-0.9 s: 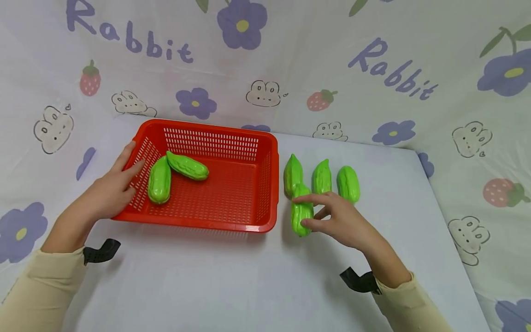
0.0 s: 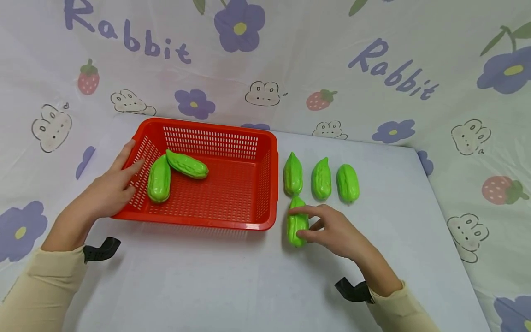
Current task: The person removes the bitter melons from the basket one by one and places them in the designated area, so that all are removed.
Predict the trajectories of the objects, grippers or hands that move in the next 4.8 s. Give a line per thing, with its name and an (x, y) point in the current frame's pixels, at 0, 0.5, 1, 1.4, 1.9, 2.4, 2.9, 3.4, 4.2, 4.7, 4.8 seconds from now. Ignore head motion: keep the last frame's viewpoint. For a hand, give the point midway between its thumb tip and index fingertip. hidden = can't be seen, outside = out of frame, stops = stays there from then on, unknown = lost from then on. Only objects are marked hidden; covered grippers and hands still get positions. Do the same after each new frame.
green bitter melon: (297, 223) (294, 226) (291, 231) (292, 232) stops
right hand: (296, 219) (292, 221) (290, 224) (289, 223) (290, 222) (301, 205) (301, 181) (278, 164) (248, 147) (234, 143) (231, 143)

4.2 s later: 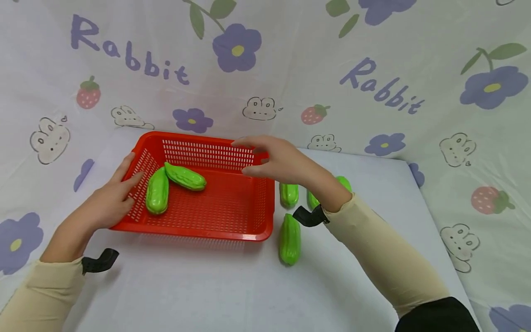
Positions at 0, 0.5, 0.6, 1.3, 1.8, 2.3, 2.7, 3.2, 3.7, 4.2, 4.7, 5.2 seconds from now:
green bitter melon: (186, 177) (186, 177) (186, 177) (186, 177) (186, 177) (186, 177) (185, 178) (184, 178) (191, 180) (197, 177) (212, 174) (231, 175)
right hand: (245, 160) (232, 156) (229, 156) (210, 161) (201, 165) (198, 170) (196, 176) (195, 177) (197, 179) (203, 178) (217, 175) (234, 174)

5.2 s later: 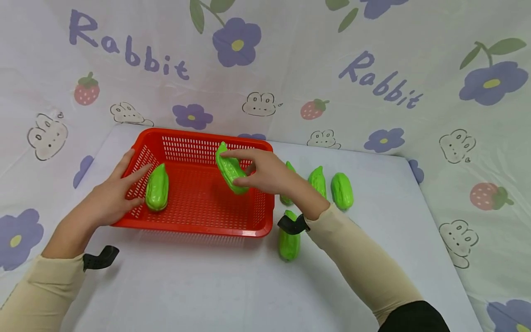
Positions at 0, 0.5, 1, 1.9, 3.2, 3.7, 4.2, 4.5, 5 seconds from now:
green bitter melon: (231, 170) (255, 175) (271, 178) (297, 187) (318, 207) (320, 220) (320, 232) (319, 236) (318, 238)
left hand: (164, 181) (161, 183) (157, 182) (158, 175) stops
right hand: (235, 169) (257, 173) (270, 176) (297, 183) (317, 202) (319, 211) (318, 221) (317, 225) (316, 225)

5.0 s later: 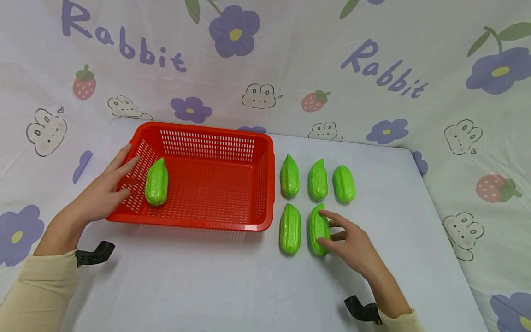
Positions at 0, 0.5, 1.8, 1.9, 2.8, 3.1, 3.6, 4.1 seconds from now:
right hand: (318, 219) (317, 220) (321, 220) (321, 220) (329, 204) (326, 193) (304, 171) (276, 158)

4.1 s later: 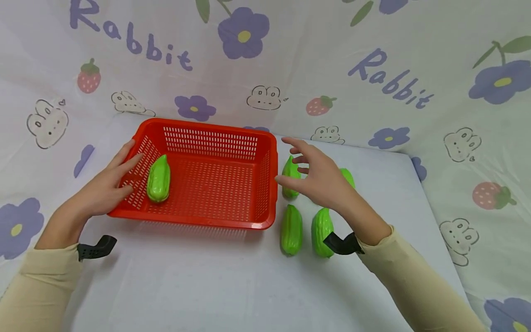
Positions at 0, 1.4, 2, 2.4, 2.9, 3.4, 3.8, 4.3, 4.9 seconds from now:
right hand: (282, 160) (219, 151) (203, 156) (195, 159) (183, 162) (177, 168) (172, 172) (169, 174) (167, 176)

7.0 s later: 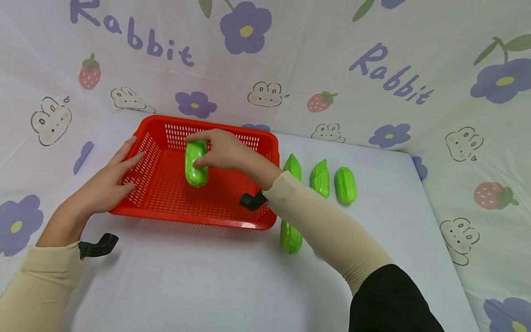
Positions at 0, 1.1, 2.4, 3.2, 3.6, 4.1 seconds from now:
green bitter melon: (197, 161) (233, 160) (286, 163) (318, 170) (328, 177) (349, 196)
right hand: (202, 155) (236, 153) (286, 154) (313, 162) (325, 169) (343, 186)

